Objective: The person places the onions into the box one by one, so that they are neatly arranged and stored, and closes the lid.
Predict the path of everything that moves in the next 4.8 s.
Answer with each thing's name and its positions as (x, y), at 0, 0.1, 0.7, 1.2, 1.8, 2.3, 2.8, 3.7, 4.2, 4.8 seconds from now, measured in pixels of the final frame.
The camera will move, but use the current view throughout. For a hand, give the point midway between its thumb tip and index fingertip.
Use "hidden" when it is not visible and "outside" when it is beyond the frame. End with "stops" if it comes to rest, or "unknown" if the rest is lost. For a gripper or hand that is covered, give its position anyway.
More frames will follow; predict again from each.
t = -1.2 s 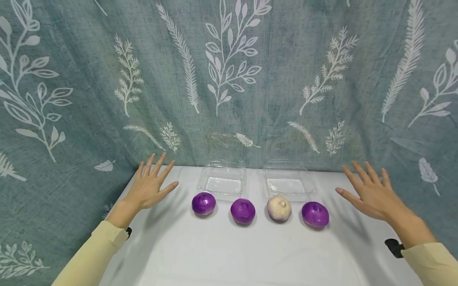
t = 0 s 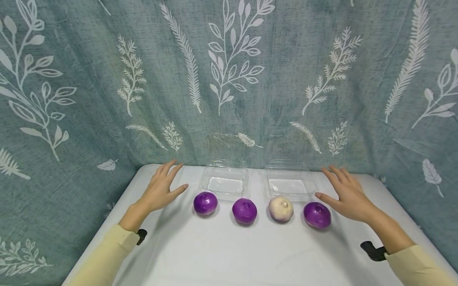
purple onion: (244, 211) (244, 211) (244, 211) (244, 211) (244, 211) (244, 210) (244, 210) (239, 195) (233, 186) (223, 179)
left hand: (192, 173) (193, 173) (199, 175) (202, 174) (203, 174) (207, 176) stops
right hand: (321, 179) (319, 180) (306, 184) (287, 186) (263, 192) (249, 203) (247, 208) (243, 192) (237, 183) (228, 175)

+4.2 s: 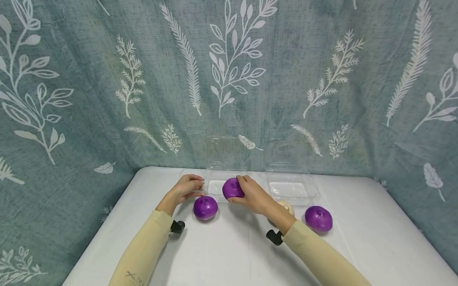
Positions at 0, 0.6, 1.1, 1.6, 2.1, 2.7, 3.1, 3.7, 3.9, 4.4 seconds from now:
purple onion: (233, 189) (224, 183) (221, 184) (217, 186) stops
right hand: (237, 187) (228, 178) (226, 180) (222, 181) (221, 180) (227, 178) (234, 182) (237, 190) (238, 191) (239, 195)

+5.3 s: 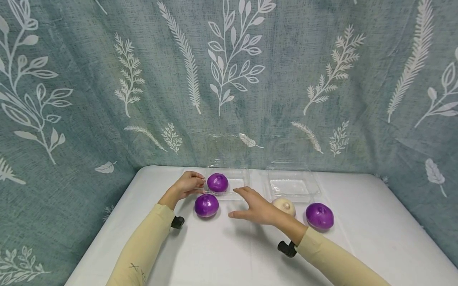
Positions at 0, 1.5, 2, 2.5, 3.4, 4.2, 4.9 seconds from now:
purple onion: (206, 206) (206, 206) (206, 206) (207, 206) (204, 208) (209, 209) (216, 206)
right hand: (237, 199) (224, 202) (217, 205) (214, 203) (212, 203) (215, 201) (222, 200)

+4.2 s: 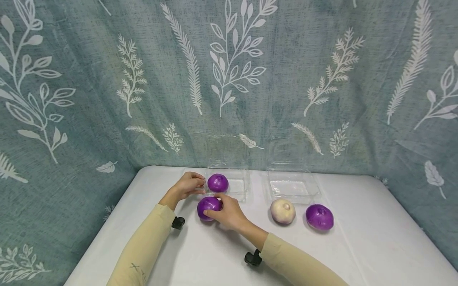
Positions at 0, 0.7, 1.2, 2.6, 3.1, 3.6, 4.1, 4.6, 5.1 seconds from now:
purple onion: (210, 209) (216, 206) (221, 203) (228, 194) (231, 191) (232, 189) (234, 186) (236, 184) (237, 182)
right hand: (215, 201) (222, 200) (227, 197) (234, 189) (236, 187) (237, 185) (239, 181) (241, 179) (242, 177)

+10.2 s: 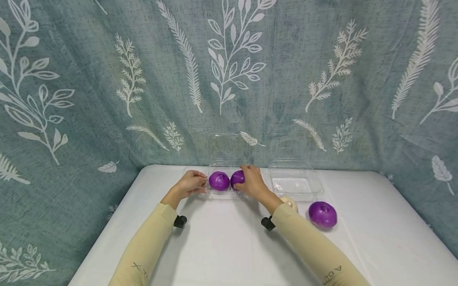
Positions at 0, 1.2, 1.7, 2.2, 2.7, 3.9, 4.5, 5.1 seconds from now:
right hand: (242, 175) (255, 159) (256, 153) (259, 149) (256, 148) (253, 146) (255, 147) (256, 152)

